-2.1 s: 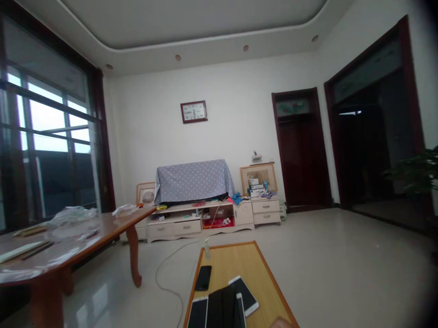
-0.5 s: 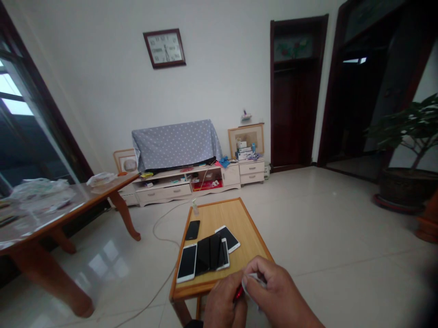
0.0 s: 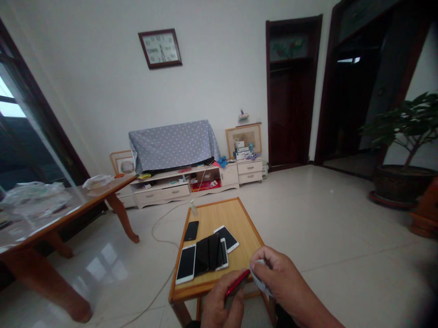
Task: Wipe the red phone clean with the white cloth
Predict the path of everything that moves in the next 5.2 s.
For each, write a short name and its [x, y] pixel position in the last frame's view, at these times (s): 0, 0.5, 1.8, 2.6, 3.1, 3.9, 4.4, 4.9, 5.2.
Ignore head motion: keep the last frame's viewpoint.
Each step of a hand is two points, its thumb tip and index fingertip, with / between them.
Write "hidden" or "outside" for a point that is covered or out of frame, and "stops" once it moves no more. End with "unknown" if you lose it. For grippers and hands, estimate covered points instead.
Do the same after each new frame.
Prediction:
red phone: [237, 283] [231, 300] [228, 308] [228, 303] [227, 309] [224, 319] [223, 320] [215, 292] [208, 279]
white cloth: [259, 276] [255, 281] [243, 278] [239, 292] outside [236, 293] [234, 288] [226, 302] [229, 288]
left hand: [239, 291]/[241, 274] [228, 284]/[236, 276] [234, 279]/[236, 280] [232, 280]/[232, 273] unknown
right hand: [251, 266]/[254, 273] [247, 262]/[248, 270] [237, 279]/[237, 285] [233, 294]/[232, 299] outside [230, 287]/[230, 290] [227, 284]/[229, 287] [219, 292]/[224, 298] [224, 274]/[226, 276]

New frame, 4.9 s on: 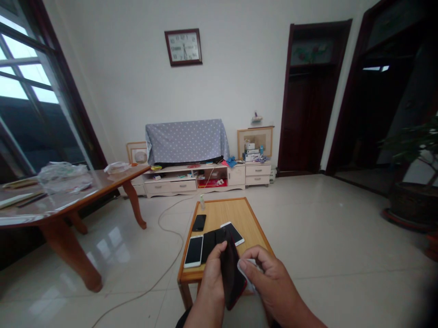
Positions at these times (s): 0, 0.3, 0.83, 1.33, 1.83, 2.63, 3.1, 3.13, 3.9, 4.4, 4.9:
red phone: [231, 269] [226, 257] [223, 251] [221, 248] [221, 251] [221, 251] [221, 252] [221, 252] [224, 255] [233, 254] [230, 255]
white cloth: [247, 272] [249, 262] [237, 281] [245, 262] [240, 274] [245, 266] [247, 265] [242, 272] [244, 283] [244, 275] [252, 262]
left hand: [229, 243]/[231, 244] [213, 232]/[225, 227] [207, 234]/[215, 229] [205, 237]/[215, 227] [205, 239]/[215, 229] [205, 238]/[213, 231] [207, 239]/[215, 231] [207, 239]/[215, 231] [204, 244]/[215, 238] [219, 244]/[233, 246] [214, 245]/[224, 251]
right hand: [242, 263]/[244, 269] [246, 250]/[245, 254] [234, 274]/[232, 273] [239, 260]/[237, 260] [235, 267]/[232, 269] [238, 262]/[237, 263] [239, 262]/[236, 263] [237, 265]/[234, 266] [245, 261]/[240, 248] [242, 255]/[240, 248] [256, 247]/[252, 244]

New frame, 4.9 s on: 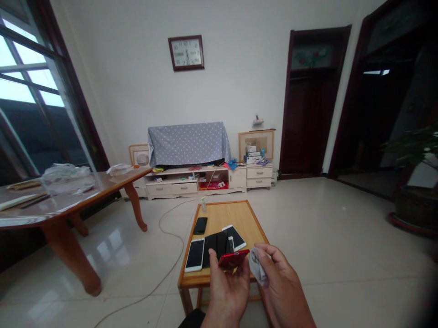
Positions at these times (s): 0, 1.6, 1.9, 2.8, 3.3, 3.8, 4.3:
white cloth: [257, 266] [246, 263] [255, 262] [253, 272] [256, 273] [245, 276] [253, 273]
right hand: [261, 251]/[256, 248] [247, 259]/[249, 251] [256, 250]/[254, 248] [253, 255]/[253, 259] [253, 254]/[253, 259] [248, 258]/[248, 263] [248, 258]/[248, 263]

